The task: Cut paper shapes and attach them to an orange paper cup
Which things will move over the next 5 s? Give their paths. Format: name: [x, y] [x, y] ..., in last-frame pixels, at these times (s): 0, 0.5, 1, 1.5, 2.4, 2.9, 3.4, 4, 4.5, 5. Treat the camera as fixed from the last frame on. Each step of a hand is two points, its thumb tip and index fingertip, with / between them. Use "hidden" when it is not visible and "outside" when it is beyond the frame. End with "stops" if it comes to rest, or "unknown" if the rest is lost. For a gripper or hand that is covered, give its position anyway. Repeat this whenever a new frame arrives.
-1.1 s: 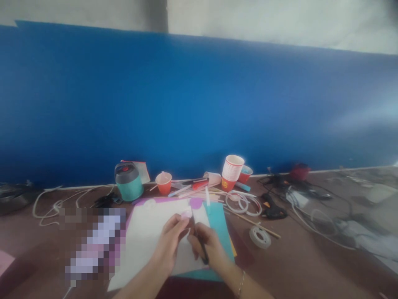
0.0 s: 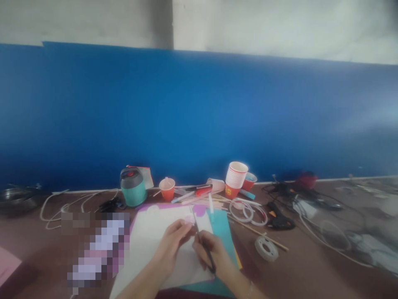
small white paper cutout: [190, 219] [189, 220] [188, 220] [187, 221] [187, 222] [186, 223] [187, 224] [185, 226] stops
left hand: [192, 224]/[189, 232] [192, 223]/[191, 232] [191, 223]/[190, 232] [190, 223]/[191, 232] [190, 228]/[192, 234] [190, 228]/[190, 234] [189, 226]/[190, 232] [188, 231]/[188, 238] [187, 234]/[187, 240] [186, 236]/[186, 244]
right hand: [192, 243]/[197, 250] [191, 243]/[196, 251] [192, 244]/[198, 253] [193, 245]/[198, 251] [192, 249]/[197, 253] [194, 249]/[198, 254] [195, 251]/[199, 255] [194, 255]/[197, 257] stops

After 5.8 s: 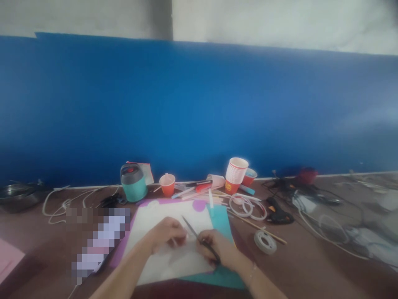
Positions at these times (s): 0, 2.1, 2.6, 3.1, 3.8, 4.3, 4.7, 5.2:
black-handled scissors: [201, 241] hidden hidden [216, 220] [203, 235] [202, 235] [204, 232] [204, 232]
small white paper cutout: [188, 236] [197, 226] [200, 222] [205, 223] [191, 208] [191, 207] [195, 212] [195, 210]
left hand: [186, 234]/[185, 241] [185, 239]/[193, 232] [193, 223]/[195, 223] [206, 228]/[203, 228] [192, 211]/[191, 215] [190, 211]/[189, 215] [197, 215]/[196, 225] [198, 215]/[197, 225]

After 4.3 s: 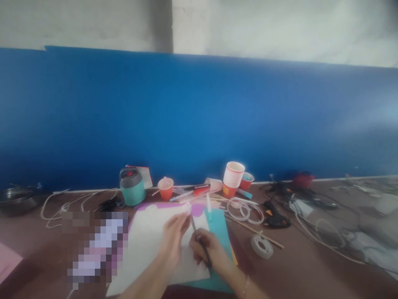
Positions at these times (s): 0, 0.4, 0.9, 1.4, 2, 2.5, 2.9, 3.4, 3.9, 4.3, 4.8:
left hand: [187, 214]/[187, 218] [194, 218]/[193, 228] [195, 219]/[194, 229] [194, 218]/[193, 225] stops
right hand: [189, 242]/[194, 246] [191, 237]/[197, 241] [193, 234]/[198, 241] stops

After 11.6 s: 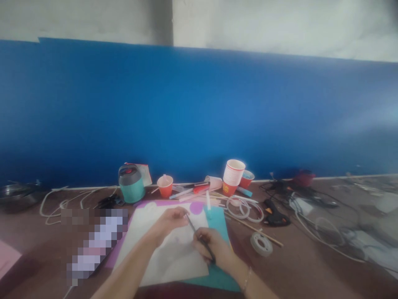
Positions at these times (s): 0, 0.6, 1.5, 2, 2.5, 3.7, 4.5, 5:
black-handled scissors: [199, 237] [199, 237] [202, 227] [199, 232] [195, 236] stops
small white paper cutout: [186, 215] [185, 216] [181, 213] [183, 214] [185, 207] hidden [191, 203] [182, 194]
small orange paper cup: [165, 187] [165, 187] [165, 187] [165, 187] [165, 187] [167, 186] [176, 215] [174, 214]
left hand: [189, 223]/[185, 224] [189, 225]/[187, 225] [181, 208]/[183, 211] [182, 206]/[186, 211] [181, 206]/[186, 204] [170, 179]/[170, 178] [177, 205]/[178, 203] [174, 200]/[175, 199]
right hand: [192, 241]/[195, 245] [190, 244]/[195, 246] [209, 235]/[208, 227] [206, 241]/[204, 226] [189, 204]/[188, 208] [181, 240]/[178, 241] [194, 203]/[191, 203] [183, 189]/[183, 189]

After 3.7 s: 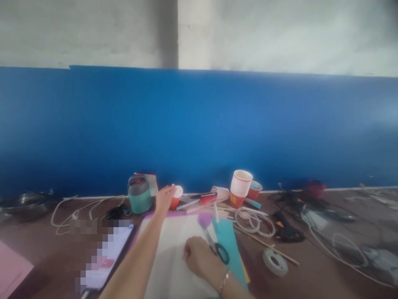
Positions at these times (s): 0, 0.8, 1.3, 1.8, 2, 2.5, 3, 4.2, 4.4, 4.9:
small white paper cutout: hidden [199, 215] [192, 205] [191, 208] [191, 209] [193, 209] [193, 210] [196, 218] [195, 218] [190, 215]
small orange paper cup: [175, 197] [186, 227] [185, 226] [188, 227] [189, 227] [189, 226] [190, 226] [192, 227] [191, 227] [188, 225]
left hand: [177, 189]/[177, 188] [186, 217]/[186, 215] [185, 211]/[185, 210] [191, 212]/[190, 211] [192, 213]/[191, 214] [192, 212]/[190, 213] [192, 212]/[191, 213] [194, 215]/[196, 215] [191, 214]/[193, 216] [194, 224]/[197, 225]
right hand: [190, 254]/[186, 255] [202, 215]/[200, 215] [193, 200]/[192, 200] [189, 204]/[188, 205] [190, 204]/[186, 205] [197, 199]/[191, 197] [198, 209]/[189, 197] [197, 207]/[193, 208] [196, 214]/[192, 213] [199, 218]/[192, 227]

